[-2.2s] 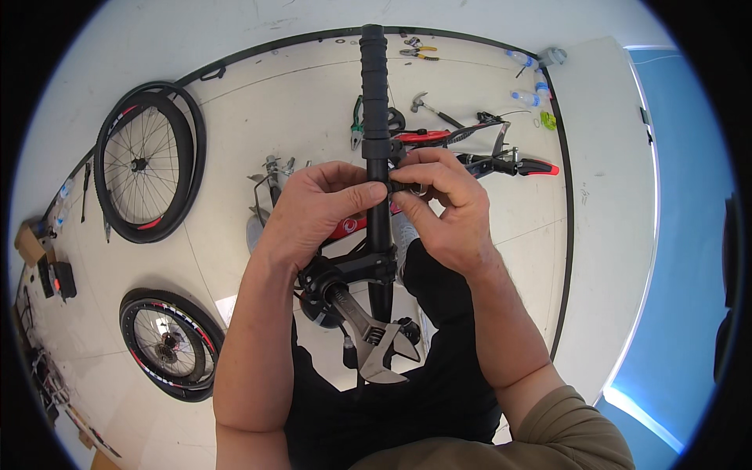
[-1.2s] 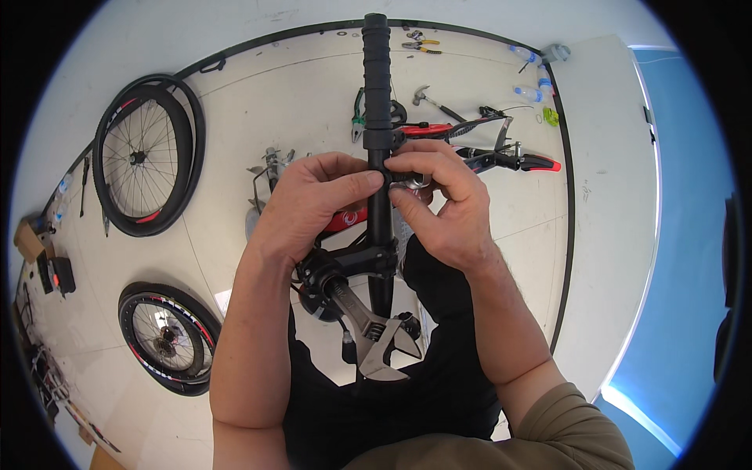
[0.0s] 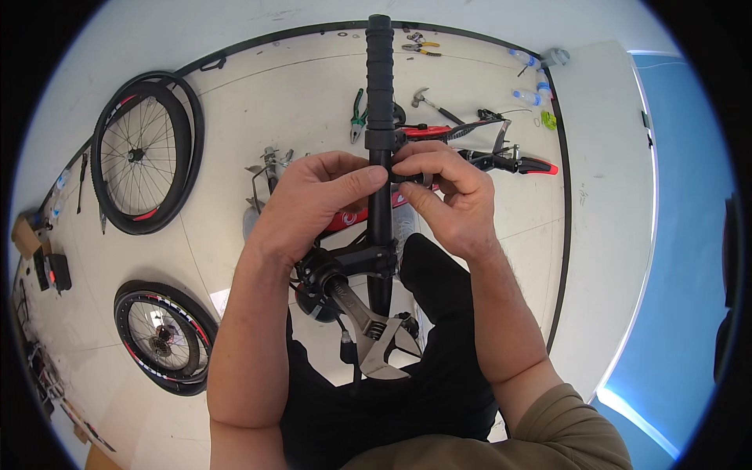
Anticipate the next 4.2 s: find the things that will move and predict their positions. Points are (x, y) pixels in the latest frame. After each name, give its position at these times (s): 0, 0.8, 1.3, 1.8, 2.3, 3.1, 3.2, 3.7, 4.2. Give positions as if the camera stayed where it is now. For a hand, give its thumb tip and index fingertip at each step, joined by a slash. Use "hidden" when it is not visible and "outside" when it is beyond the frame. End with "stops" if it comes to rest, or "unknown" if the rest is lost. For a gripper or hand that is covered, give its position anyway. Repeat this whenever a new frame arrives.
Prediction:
silver bicycle bell: (423, 180) (423, 178) (425, 179) (425, 177) (422, 177) (417, 178) (414, 175) (408, 173) (403, 178)
left hand: (377, 172)/(376, 174) (375, 175)/(381, 177) (383, 179)/(376, 179) (383, 176)/(373, 177) (376, 177)/(372, 175) (366, 181)/(367, 163) (370, 193)/(373, 164) stops
right hand: (405, 189)/(401, 170) (404, 190)/(403, 170) (405, 192)/(398, 172) (403, 186)/(402, 169) (401, 187)/(404, 166) (395, 191)/(404, 154) (395, 191)/(408, 149) (411, 187)/(412, 150) (422, 172)/(406, 165)

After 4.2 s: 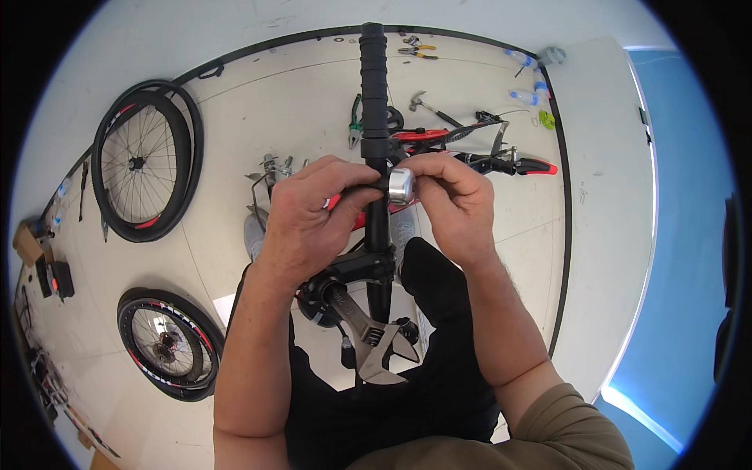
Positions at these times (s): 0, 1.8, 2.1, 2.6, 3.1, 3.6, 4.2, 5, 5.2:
silver bicycle bell: (399, 184) (361, 188) stops
left hand: (369, 195)/(375, 175) (348, 191)/(354, 182) stops
right hand: (418, 178)/(403, 172) (414, 170)/(392, 167) (400, 188)/(383, 168) (402, 198)/(382, 172) (401, 196)/(380, 172) (403, 200)/(382, 171) (403, 187)/(382, 170) (406, 189)/(385, 170) (403, 194)/(383, 172)

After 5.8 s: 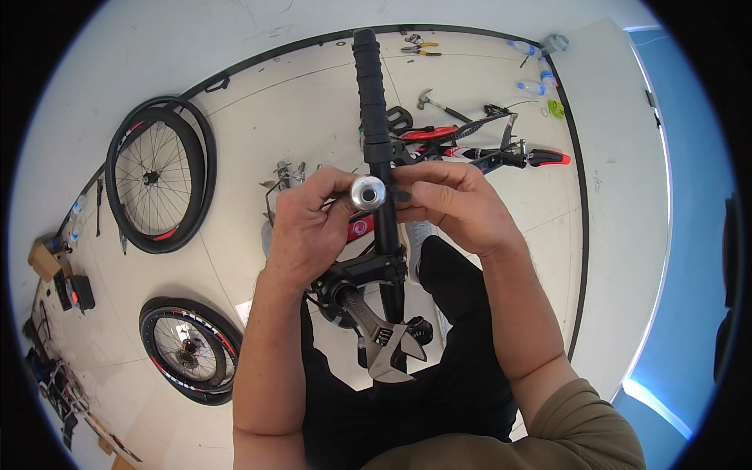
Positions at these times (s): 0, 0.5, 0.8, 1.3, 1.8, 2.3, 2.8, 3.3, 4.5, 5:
silver bicycle bell: (368, 193) (368, 193) (367, 193) (368, 193) (366, 194) (367, 194) (369, 196) (391, 189) (410, 189) (407, 188)
left hand: (353, 195)/(360, 188) (355, 197)/(358, 186) (356, 197)/(359, 186) (354, 196)/(359, 187) (355, 197)/(358, 186) (359, 198)/(358, 186) (361, 201)/(360, 179) (370, 200)/(368, 180) (376, 205)/(373, 178) (380, 206)/(377, 177)
right hand: (415, 188)/(391, 171) (411, 193)/(389, 176) (413, 197)/(391, 173) (409, 194)/(389, 174) (409, 193)/(390, 176) (411, 196)/(389, 177) (410, 196)/(389, 175) (429, 171)/(398, 160) (425, 174)/(397, 165) (420, 177)/(397, 164)

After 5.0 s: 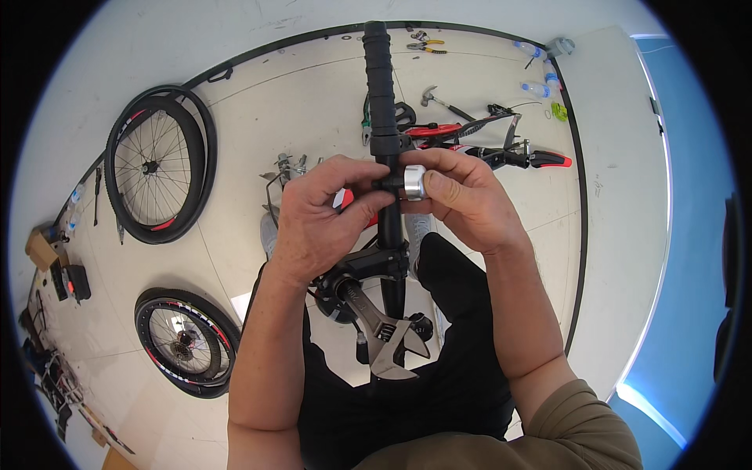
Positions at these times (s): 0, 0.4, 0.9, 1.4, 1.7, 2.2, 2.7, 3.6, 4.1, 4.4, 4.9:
silver bicycle bell: (412, 182) (412, 183) (409, 181) (418, 170) (412, 164) stops
left hand: (384, 199)/(383, 171) (386, 199)/(391, 168) (384, 191)/(387, 172) (393, 180)/(394, 166) (386, 174)/(386, 164) (381, 171)/(387, 162) (381, 178)/(390, 164) (382, 174)/(390, 165) (381, 171)/(394, 159) (381, 177)/(394, 163) (388, 178)/(392, 167)
right hand: (427, 172)/(403, 159) (427, 172)/(403, 158) (440, 156)/(410, 152) (521, 295)/(536, 272) (492, 287)/(513, 254) (496, 280)/(520, 246) (501, 275)/(520, 242) (497, 274)/(513, 244) (497, 273)/(510, 246) stops

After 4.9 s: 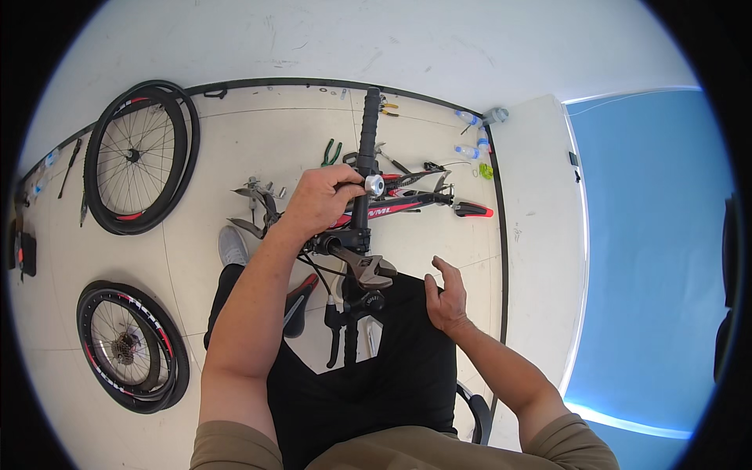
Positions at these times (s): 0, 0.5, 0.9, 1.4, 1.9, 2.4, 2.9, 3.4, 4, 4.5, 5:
silver bicycle bell: (374, 184) (375, 184) (368, 184) (361, 182) (370, 185) (370, 185) (369, 185) (368, 185) (356, 181) (367, 181) (371, 185)

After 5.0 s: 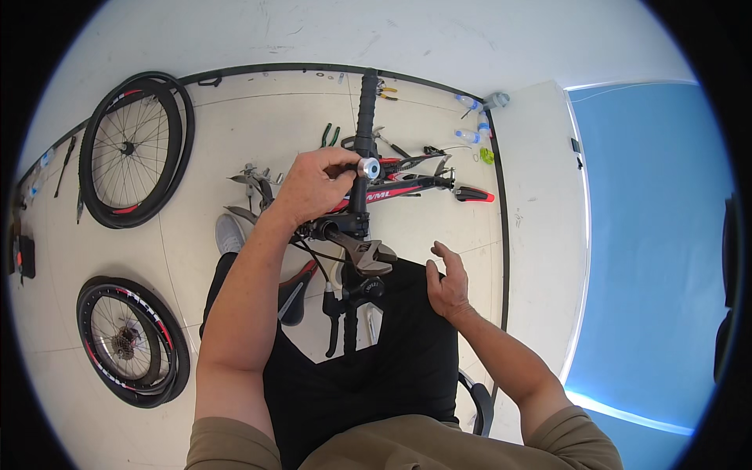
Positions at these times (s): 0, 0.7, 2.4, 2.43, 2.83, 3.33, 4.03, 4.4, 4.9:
left hand: (354, 173)/(361, 163) (356, 178)/(357, 169) (371, 181)/(349, 163) (371, 181)/(348, 163) (375, 177)/(352, 154) (371, 173)/(359, 138) (353, 168)/(363, 140) (356, 167)/(356, 140) (352, 180)/(354, 141)

